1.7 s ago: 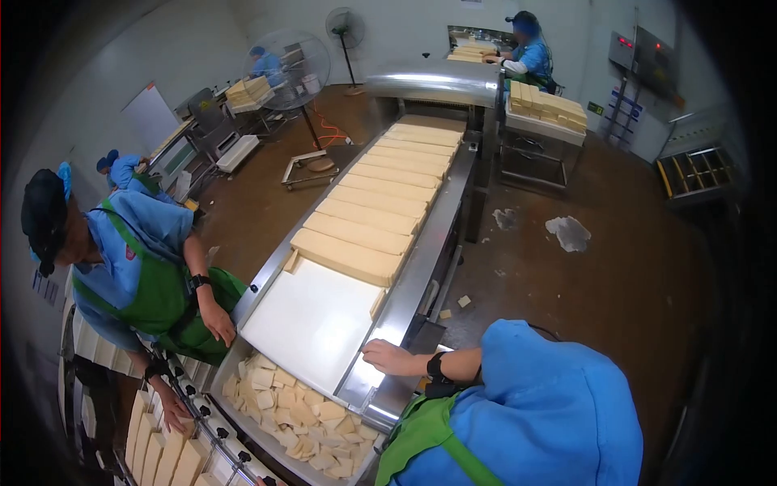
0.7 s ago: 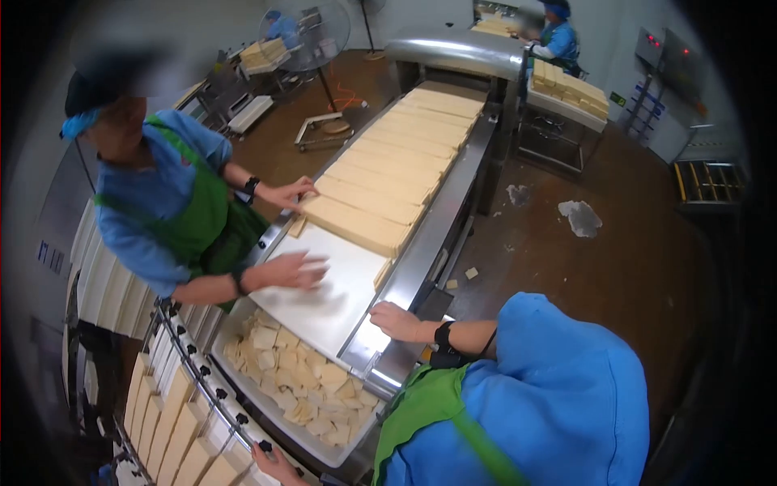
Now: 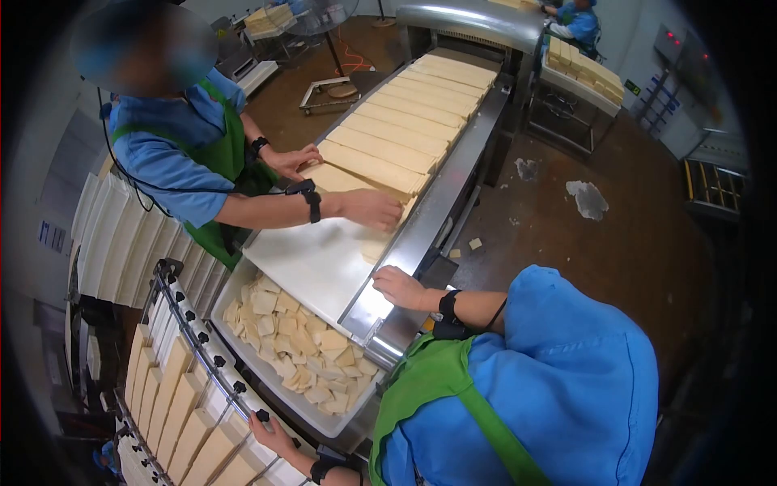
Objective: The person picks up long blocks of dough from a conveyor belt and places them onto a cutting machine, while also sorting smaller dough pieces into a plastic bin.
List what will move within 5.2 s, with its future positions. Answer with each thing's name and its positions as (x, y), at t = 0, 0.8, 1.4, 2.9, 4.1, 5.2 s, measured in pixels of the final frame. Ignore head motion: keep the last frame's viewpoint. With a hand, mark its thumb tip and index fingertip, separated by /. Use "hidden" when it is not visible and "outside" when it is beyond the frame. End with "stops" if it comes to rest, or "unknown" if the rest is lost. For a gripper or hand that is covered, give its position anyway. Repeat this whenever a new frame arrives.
long pale dough block: (373, 168) (373, 168) (373, 168) (255, 332) outside outside
left hand: (272, 420)/(251, 412) (272, 419)/(252, 411) (272, 383)/(252, 372) (255, 357)/(248, 367) outside outside
right hand: (385, 290)/(378, 286) (405, 211)/(425, 184) (401, 209)/(415, 179) (340, 280)/(305, 253) outside (337, 347)/(330, 345)

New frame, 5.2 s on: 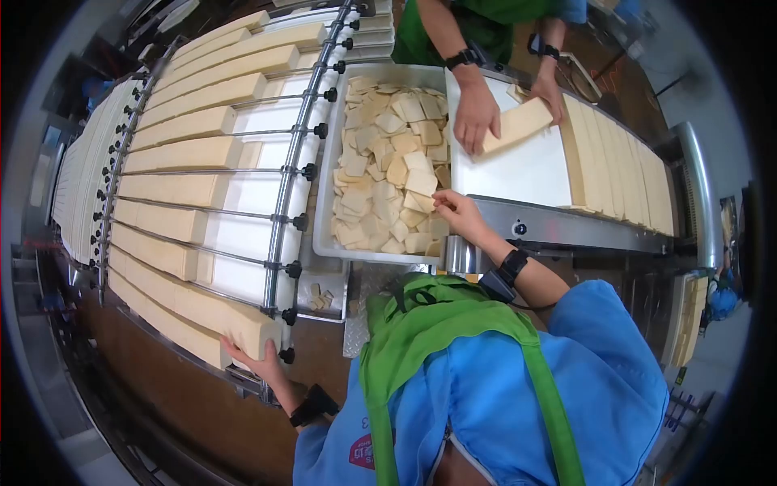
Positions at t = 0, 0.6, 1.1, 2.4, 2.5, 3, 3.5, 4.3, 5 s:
long pale dough block: (218, 312) (216, 313) (213, 315) (211, 318) (209, 320) (208, 321) (208, 321) (207, 318) (189, 300)
left hand: (269, 342)/(223, 336) (267, 339)/(220, 336) (265, 335)/(221, 338) (265, 333)/(224, 337) (265, 331)/(223, 337) (262, 331)/(222, 337) (260, 329)/(223, 336) (258, 326)/(223, 332) (263, 321)/(259, 305)

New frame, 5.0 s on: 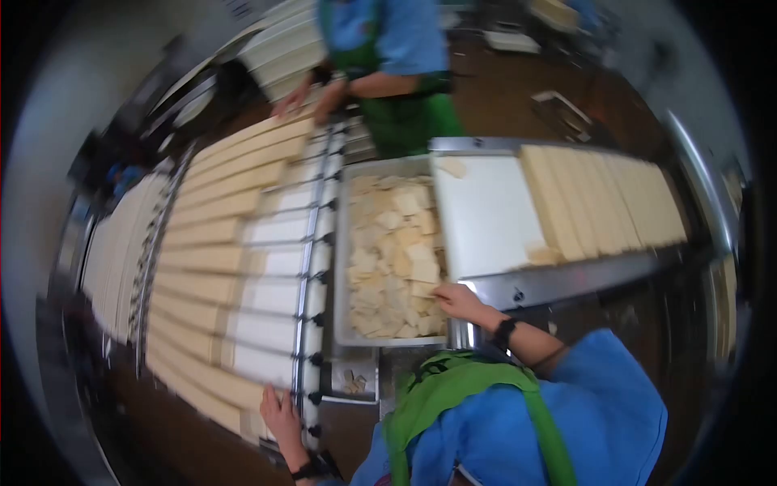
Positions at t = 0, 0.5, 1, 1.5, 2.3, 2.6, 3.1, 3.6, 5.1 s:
long pale dough block: hidden (573, 202) (573, 202) (573, 202) (573, 202) (573, 202) (558, 197) (518, 202) (244, 365)
left hand: (291, 403)/(287, 390) (282, 396)/(266, 385) (287, 392)/(271, 384) (284, 394)/(267, 385) (412, 294)/(409, 270) (529, 236)/(535, 217) (534, 164)/(533, 152) (479, 187)/(461, 173) (211, 352)/(200, 349)
right hand: (440, 300)/(434, 294) (440, 301)/(433, 294) (440, 300)/(433, 294) (485, 291)/(480, 284) (573, 265)/(575, 256) (573, 266)/(575, 256) (562, 251)/(576, 235) (557, 246)/(560, 217) (294, 371)/(271, 355)

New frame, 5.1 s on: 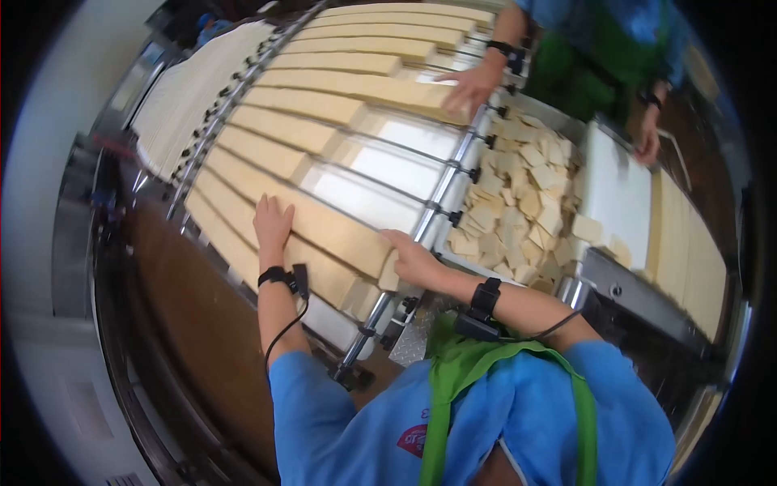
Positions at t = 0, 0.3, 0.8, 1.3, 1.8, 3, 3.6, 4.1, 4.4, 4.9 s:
long pale dough block: (330, 233) (331, 232) (323, 201) (323, 201) (323, 201) (323, 201) (323, 201) hidden hidden hidden
long pale dough block: (666, 242) (666, 242) (666, 242) (651, 230) (639, 229) (459, 205) (358, 198) (340, 190) stops
long pale dough block: hidden hidden (661, 237) (661, 237) (661, 237) (661, 237) (661, 237) (661, 237) (651, 225) (644, 231)
small dough slice: (390, 272) (491, 232) hidden hidden hidden hidden hidden hidden hidden hidden
left hand: (291, 206)/(275, 199) (309, 190)/(294, 178) (576, 209)/(585, 190) (685, 224)/(690, 209) (661, 188)/(661, 181) (371, 152)/(374, 160) (356, 167)/(342, 144) (554, 181)/(559, 162) (647, 199)/(652, 184) (656, 191)/(656, 177)
right hand: (399, 260)/(381, 232) (498, 226)/(499, 190) (662, 290)/(668, 288) (658, 271)/(667, 276) (656, 269)/(667, 273) (544, 225)/(545, 200) (413, 216)/(401, 192) (617, 230)/(627, 220) (653, 270)/(665, 274) (653, 269)/(664, 269)

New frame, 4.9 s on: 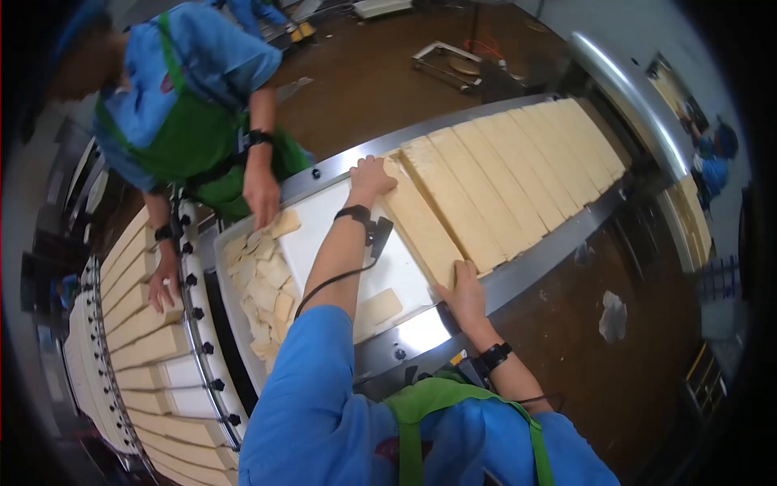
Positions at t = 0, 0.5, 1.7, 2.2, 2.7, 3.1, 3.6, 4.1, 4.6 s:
long pale dough block: (421, 225) (335, 283) (187, 403) stops
long pale dough block: (452, 204) (452, 204) (452, 204) (452, 204) (421, 220) (404, 233) (295, 303) (178, 378) (164, 383)
left hand: (390, 184)/(381, 166) (281, 299)/(266, 298) (166, 401)/(160, 400) (223, 323)/(213, 307) (393, 171)/(387, 156) (371, 191)/(360, 176) (257, 304)/(242, 301) (157, 364)/(162, 366) (153, 379)/(153, 382)
right hand: (438, 288)/(457, 268) (384, 301)/(386, 256) (217, 400)/(197, 384) (423, 300)/(447, 280) (438, 285)/(463, 268) (424, 297)/(446, 276) (361, 312)/(355, 267) (195, 365)/(186, 346) (199, 372)/(187, 355)

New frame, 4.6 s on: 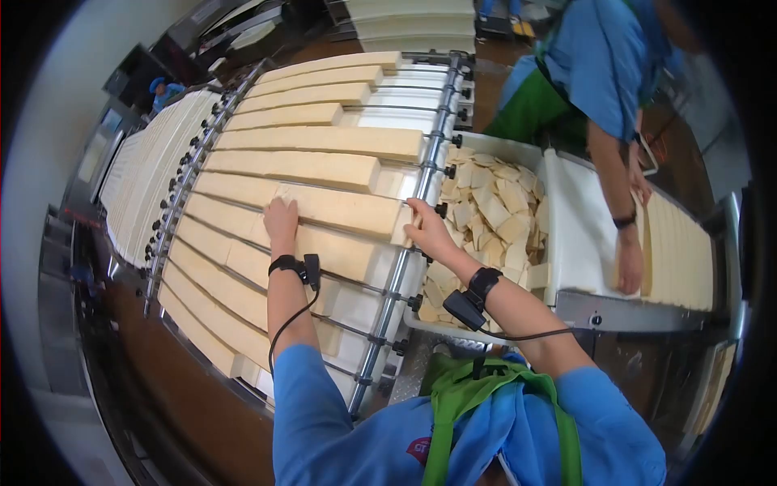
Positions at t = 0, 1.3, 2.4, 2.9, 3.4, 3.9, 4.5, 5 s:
long pale dough block: (340, 210) (366, 226) (366, 226) (366, 226) (366, 226) (366, 226) hidden hidden
long pale dough block: hidden (649, 244) (608, 229) (508, 262) (285, 412) (262, 396) (243, 376) hidden
long pale dough block: hidden (652, 249) (652, 249) (652, 249) (652, 249) (652, 249) (652, 249) (635, 239)
left hand: (291, 200)/(282, 205) (639, 200)/(639, 188) (575, 208)/(558, 189) (442, 236)/(422, 229) (232, 372)/(239, 369) (228, 361)/(219, 357) (283, 293)/(265, 276) (617, 220)/(618, 201)
right hand: (410, 227)/(409, 201) (640, 288)/(654, 287) (622, 272)/(631, 239) (544, 279)/(555, 242) (329, 447)/(315, 418) (303, 429)/(287, 400) (544, 296)/(542, 283) (637, 284)/(649, 287)

